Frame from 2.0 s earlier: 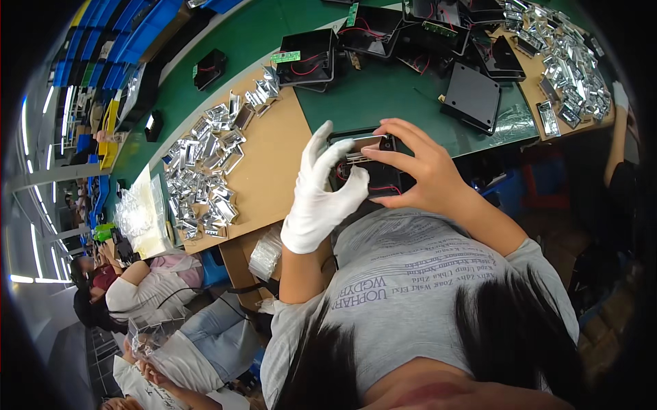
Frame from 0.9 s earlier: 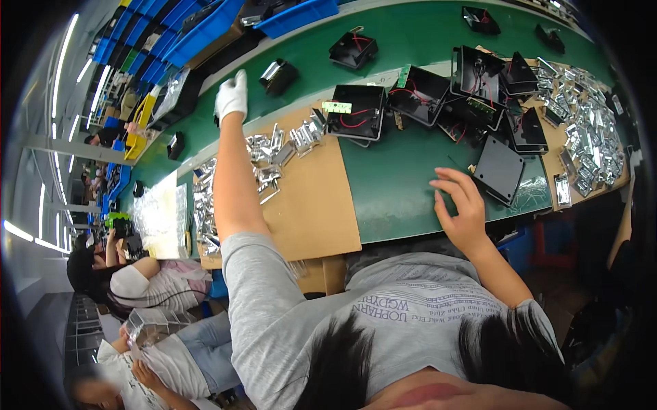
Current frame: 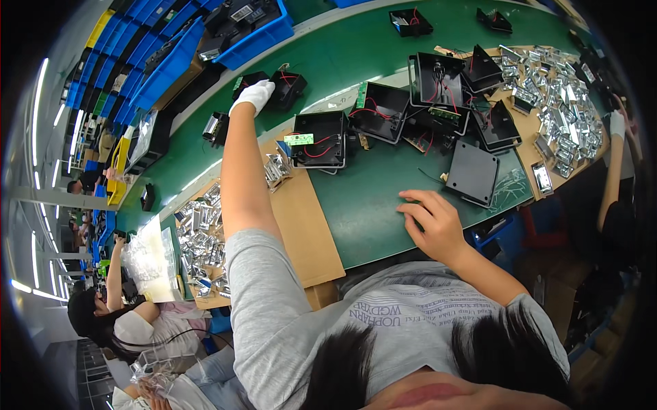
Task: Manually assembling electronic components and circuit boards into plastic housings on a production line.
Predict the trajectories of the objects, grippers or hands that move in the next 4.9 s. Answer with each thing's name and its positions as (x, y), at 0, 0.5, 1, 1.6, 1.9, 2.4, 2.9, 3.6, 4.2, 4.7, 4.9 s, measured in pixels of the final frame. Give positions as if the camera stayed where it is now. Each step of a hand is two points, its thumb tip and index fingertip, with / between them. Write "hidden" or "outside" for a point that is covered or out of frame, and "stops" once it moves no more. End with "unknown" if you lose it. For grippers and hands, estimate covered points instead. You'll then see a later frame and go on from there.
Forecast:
black plastic housing with wired board: (248, 86) (279, 96) (337, 120) (363, 230) (383, 191) (385, 182) stops
black plastic housing with wired board: (286, 89) (270, 68) (381, 116) (369, 111) stops
black plastic housing with wired board: (494, 20) (494, 20) (494, 20) (494, 20) (494, 20) (430, 26) (452, 31) (360, 275) (352, 260) (354, 244) (356, 245)
small green circuit board: hidden hidden hidden hidden hidden hidden hidden (365, 226) (348, 213) (332, 236) (342, 243)
left hand: (256, 78)/(260, 74) (237, 76)/(239, 83) (332, 95)/(325, 103) (359, 246)/(366, 236) (388, 232)/(398, 219) (396, 236)/(403, 221) (296, 247)/(261, 222) (279, 246)/(253, 231) (283, 255)/(272, 235) (331, 234)/(330, 219) (347, 249)/(342, 234)
right hand: (410, 214)/(403, 208) (409, 211)/(404, 207) (407, 207)/(401, 206) (416, 224)/(409, 222) (491, 118)/(482, 101) (442, 24)/(434, 23) (495, 39)/(478, 26) (405, 247)/(394, 248) (385, 251)/(370, 254) (374, 252)/(364, 247) (364, 245)/(360, 236)

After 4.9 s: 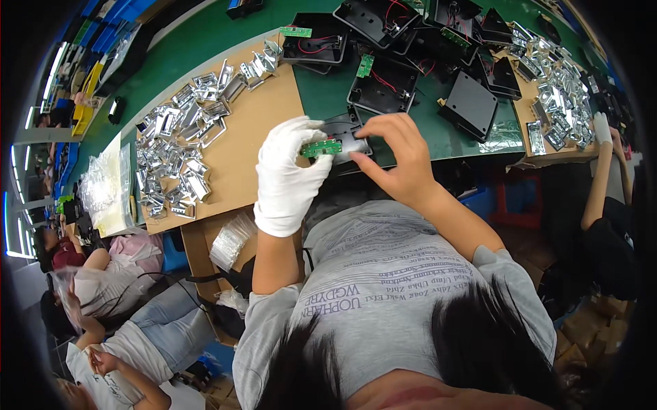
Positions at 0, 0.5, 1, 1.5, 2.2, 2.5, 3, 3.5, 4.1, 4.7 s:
small green circuit board: (321, 149) (334, 127) (333, 134) (337, 130) (342, 154) (344, 158) (341, 144) (341, 144) (341, 140) (339, 128)
silver reflector: hidden hidden hidden hidden hidden (243, 66) (330, 109) (337, 130) (339, 127) (338, 116)
left hand: (326, 158)/(324, 137) (340, 143)/(326, 93) (320, 141)/(326, 125) (337, 149)/(329, 142) (258, 74)/(265, 62) (260, 70)/(259, 63) (312, 126)/(311, 113) (320, 145)/(319, 125) (339, 151)/(332, 118) (335, 140)/(325, 107)
right hand: (346, 154)/(344, 142) (351, 134)/(351, 131) (351, 140)/(356, 141) (359, 137)/(362, 135) (361, 145)/(359, 144) (362, 150)/(361, 148) (358, 145)/(358, 141) (356, 148)/(369, 138) (358, 148)/(374, 141) (362, 165)/(375, 151)

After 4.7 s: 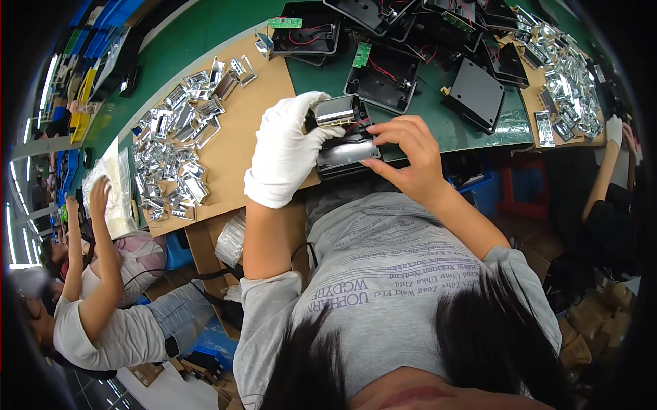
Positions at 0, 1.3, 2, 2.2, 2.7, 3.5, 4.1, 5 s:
black plastic housing with wired board: (346, 147) (346, 146) (348, 141) (344, 144) (347, 143) (349, 151) (355, 172) (360, 190)
small green circuit board: (337, 121) (333, 121) (341, 128) hidden hidden hidden hidden (358, 169)
silver reflector: (336, 109) (333, 109) (341, 117) (334, 115) (343, 117) (339, 125) (354, 169) (349, 158)
left hand: (334, 134)/(321, 100) (328, 133)/(319, 98) (326, 134)/(324, 111) (335, 130)/(323, 119) (329, 132)/(324, 116) (342, 159)/(319, 111) (361, 193)/(318, 145) (366, 205)/(324, 136)
right hand: (363, 160)/(376, 145) (363, 160)/(373, 152) (364, 159)/(374, 152) (363, 161)/(374, 153) (360, 161)/(375, 154) (367, 176)/(376, 159) (365, 181)/(363, 143) (370, 173)/(345, 142)

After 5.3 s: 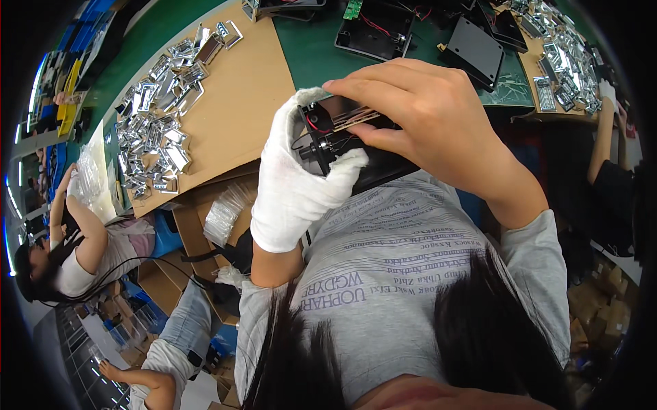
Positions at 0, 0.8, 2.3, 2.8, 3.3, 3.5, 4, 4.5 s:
black plastic housing with wired board: (354, 141) (349, 102) (351, 101) (354, 97) (348, 100) stops
small green circuit board: (354, 119) (338, 89) (336, 85) (336, 82) hidden hidden hidden hidden
silver reflector: (344, 108) (331, 80) (334, 73) (337, 69) (336, 72) (331, 74) stops
left hand: (358, 160)/(312, 88) (349, 138)/(305, 64) (310, 93)/(307, 81) (315, 108)/(312, 100) (306, 92)/(317, 87) (304, 89)/(312, 82) (300, 97)/(302, 88) (330, 95)/(327, 87)
right hand: (372, 122)/(339, 87) (351, 88)/(337, 70) (345, 89)/(327, 64) (343, 85)/(337, 66) (345, 80)/(341, 71) (347, 83)/(334, 67) (350, 80)/(339, 69) (344, 80)/(329, 63)

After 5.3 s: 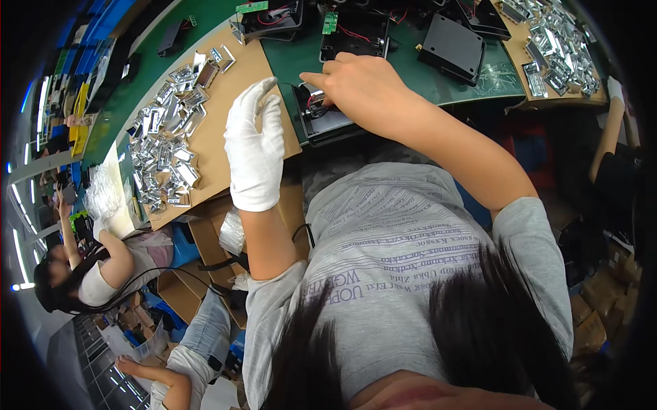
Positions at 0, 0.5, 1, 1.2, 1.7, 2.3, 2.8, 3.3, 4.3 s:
black plastic housing with wired board: (326, 111) (326, 103) (202, 77) (160, 47) outside stops
silver reflector: (314, 92) (317, 86) (189, 65) (149, 42) outside stops
black plastic housing with wired board: (172, 38) (172, 38) (172, 38) (172, 38) (172, 38) (134, 77) (132, 89) (112, 80) (275, 87)
left hand: (285, 103)/(270, 85) (347, 135)/(336, 123) (234, 143)/(227, 132) (170, 71)/(165, 67) (186, 11)/(172, 13) (143, 89)/(126, 94) (139, 98)/(123, 105) (119, 104)/(110, 105) (261, 85)/(265, 96)
right hand: (333, 94)/(317, 76) (349, 150)/(327, 106) (435, 184)/(406, 90) (445, 158)/(391, 48) (507, 89)/outside outside outside (448, 8)/outside (416, 281)/(431, 287)

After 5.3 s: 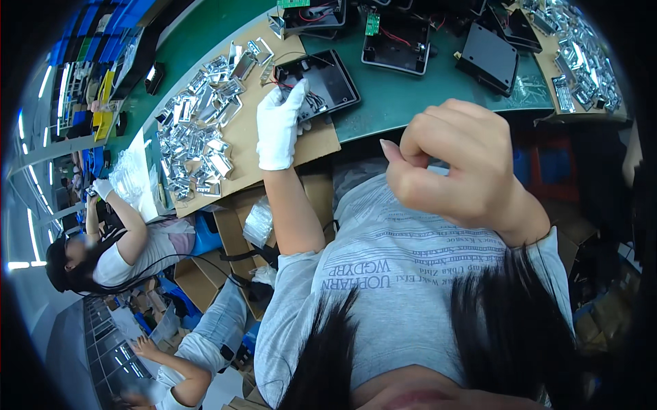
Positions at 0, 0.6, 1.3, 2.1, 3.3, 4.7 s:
black plastic housing with wired board: (318, 84) (319, 82) (320, 83) (318, 84) (338, 96) (350, 106)
left hand: (304, 81)/(304, 91) (307, 79)/(303, 86) (308, 81)/(304, 88) (305, 85)/(299, 85) (295, 89)/(283, 74) (366, 134)/(361, 109)
right hand: (409, 153)/(423, 177) (542, 309)/(572, 280) (594, 274)/(585, 252) (543, 84)/(483, 76) (353, 128)/(349, 116) (345, 85)/(334, 84)

